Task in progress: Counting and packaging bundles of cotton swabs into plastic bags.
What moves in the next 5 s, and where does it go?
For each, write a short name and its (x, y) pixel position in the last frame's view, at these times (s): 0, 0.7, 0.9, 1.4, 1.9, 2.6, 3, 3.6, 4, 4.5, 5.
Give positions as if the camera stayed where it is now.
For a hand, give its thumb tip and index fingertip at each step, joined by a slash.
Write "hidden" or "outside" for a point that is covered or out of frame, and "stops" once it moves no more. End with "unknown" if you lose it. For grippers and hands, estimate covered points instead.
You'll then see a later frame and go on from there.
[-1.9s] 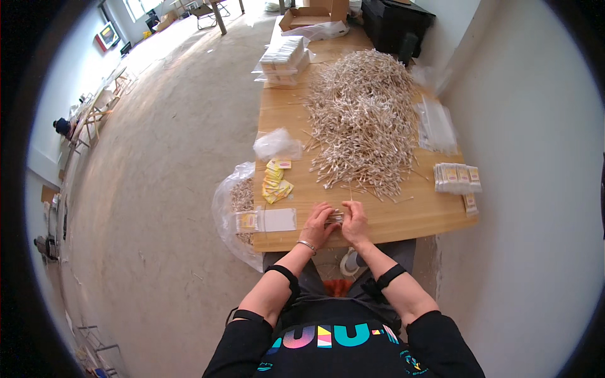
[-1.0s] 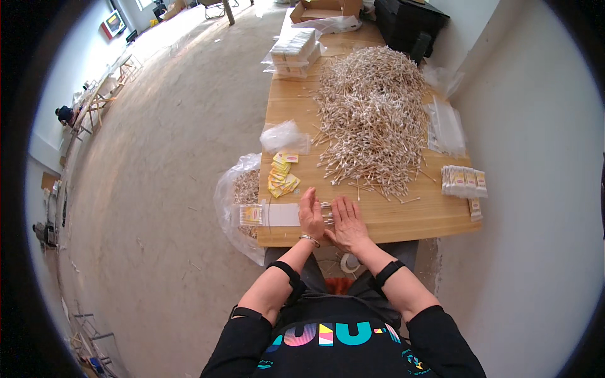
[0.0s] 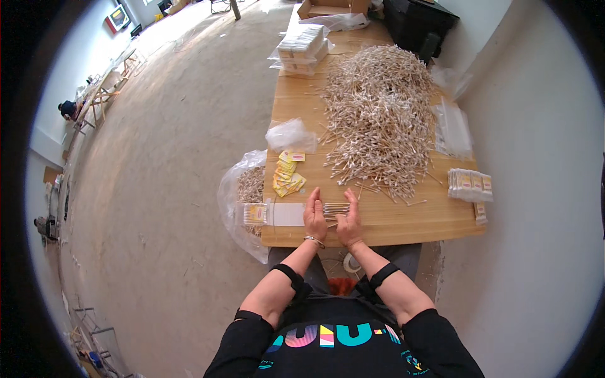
left hand: (317, 199)/(317, 188) (315, 198)/(317, 188) (314, 199)/(317, 188) (318, 199)/(320, 190) (318, 199)/(318, 189) (314, 198)/(316, 188) (313, 199)/(316, 189) (317, 204)/(313, 191) (334, 223)/(324, 194) (311, 198)/(310, 187) (311, 198)/(315, 189)
right hand: (340, 212)/(349, 191) (352, 206)/(359, 188) (342, 207)/(349, 190) (362, 193)/(368, 190) (355, 194)/(355, 192) (344, 200)/(344, 189) (330, 223)/(341, 197) (363, 198)/(367, 186) (358, 190)/(358, 189) (346, 199)/(346, 188) (328, 223)/(339, 197)

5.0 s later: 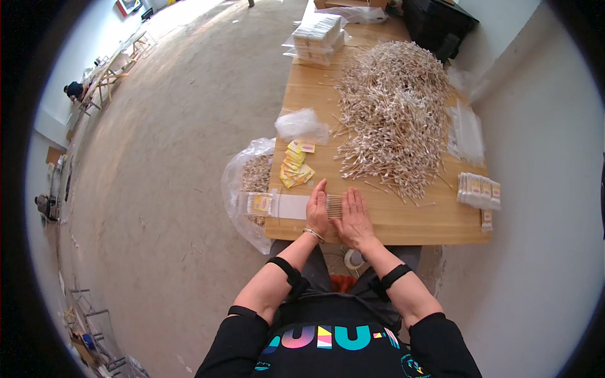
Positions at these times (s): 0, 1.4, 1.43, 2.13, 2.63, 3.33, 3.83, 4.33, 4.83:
left hand: (320, 190)/(324, 181) (325, 196)/(327, 185) (325, 196)/(327, 185) (327, 223)/(326, 208) (338, 239)/(334, 215) (340, 237)/(332, 212) (341, 234)/(331, 208) (341, 229)/(331, 203) (343, 225)/(331, 199)

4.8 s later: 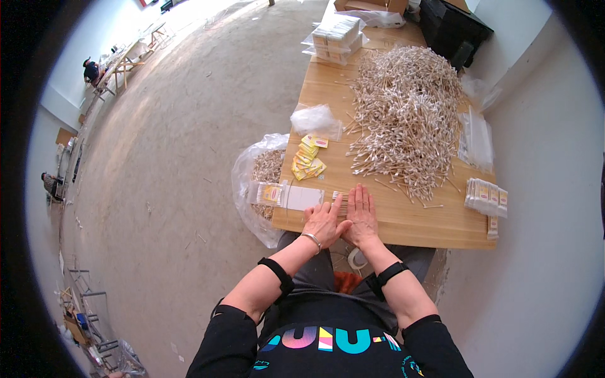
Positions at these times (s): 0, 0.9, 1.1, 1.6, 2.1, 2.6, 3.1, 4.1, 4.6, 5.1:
bundle of cotton swabs: (344, 203) (343, 201) (344, 202) (342, 203) (326, 204) (309, 199) (307, 203) (295, 198) stops
small plastic swab bag with yellow label: (269, 194) (269, 194) (269, 194) (269, 194) (269, 194) (269, 194) (269, 194) (283, 197) stops
left hand: (349, 222)/(339, 196) (342, 215)/(336, 191) (340, 216)/(335, 193) (337, 198)/(332, 182) (321, 195)/(323, 183) (301, 191)/(305, 181) (300, 193)/(304, 183) (273, 184)/(282, 186) (269, 183)/(279, 184) (274, 188)/(283, 188)
right hand: (341, 220)/(355, 189) (339, 217)/(354, 189) (338, 217)/(354, 190) (335, 221)/(353, 191) (324, 216)/(336, 194) (301, 215)/(316, 192) (302, 218)/(316, 195) (284, 212)/(308, 186) (277, 214)/(299, 187) (288, 214)/(301, 190)

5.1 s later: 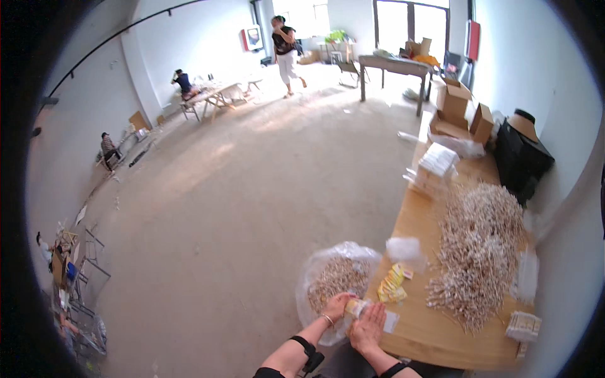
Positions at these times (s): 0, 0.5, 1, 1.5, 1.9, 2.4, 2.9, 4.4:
right hand: (356, 321)/(374, 304) (360, 319)/(378, 302) (362, 317)/(377, 300) (368, 308)/(379, 295) (367, 307)/(376, 295) (359, 303)/(371, 291) (360, 308)/(372, 293) (364, 313)/(364, 301)

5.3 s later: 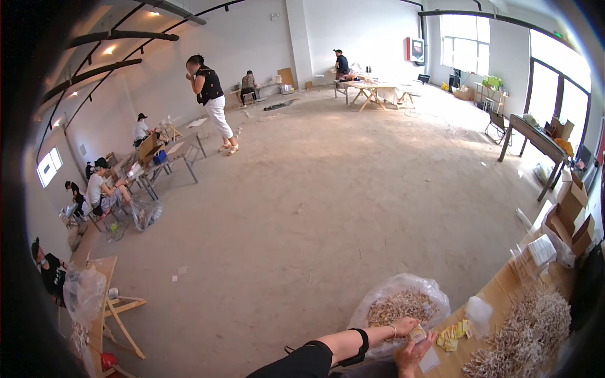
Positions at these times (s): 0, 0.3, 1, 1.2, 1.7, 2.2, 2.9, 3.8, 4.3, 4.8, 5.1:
left hand: (420, 321)/(415, 329) (419, 324)/(414, 330) outside/(443, 362) outside/(439, 375) unknown
right hand: (412, 342)/(430, 333) (410, 337)/(429, 328) outside outside (460, 375)/(475, 368) outside outside/(449, 376) (449, 375)/(461, 372) outside outside outside

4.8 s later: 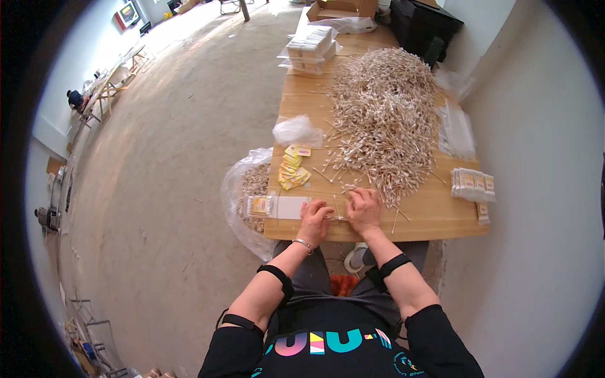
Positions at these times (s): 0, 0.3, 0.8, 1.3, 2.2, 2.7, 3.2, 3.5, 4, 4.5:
left hand: (329, 221)/(332, 213) (329, 221)/(331, 202) (330, 222)/(333, 201) (332, 221)/(335, 217) (330, 222)/(333, 206) (330, 221)/(332, 208) (332, 219)/(330, 211) (333, 218)/(330, 214) (332, 221)/(332, 214) (329, 220)/(328, 200)
right hand: (352, 200)/(352, 192) (348, 206)/(348, 200) (352, 203)/(350, 192) (357, 197)/(355, 193) (355, 206)/(352, 200) (361, 199)/(362, 198) (355, 212)/(356, 205) (359, 213)/(358, 209) (357, 203)/(354, 200) (350, 204)/(351, 192)

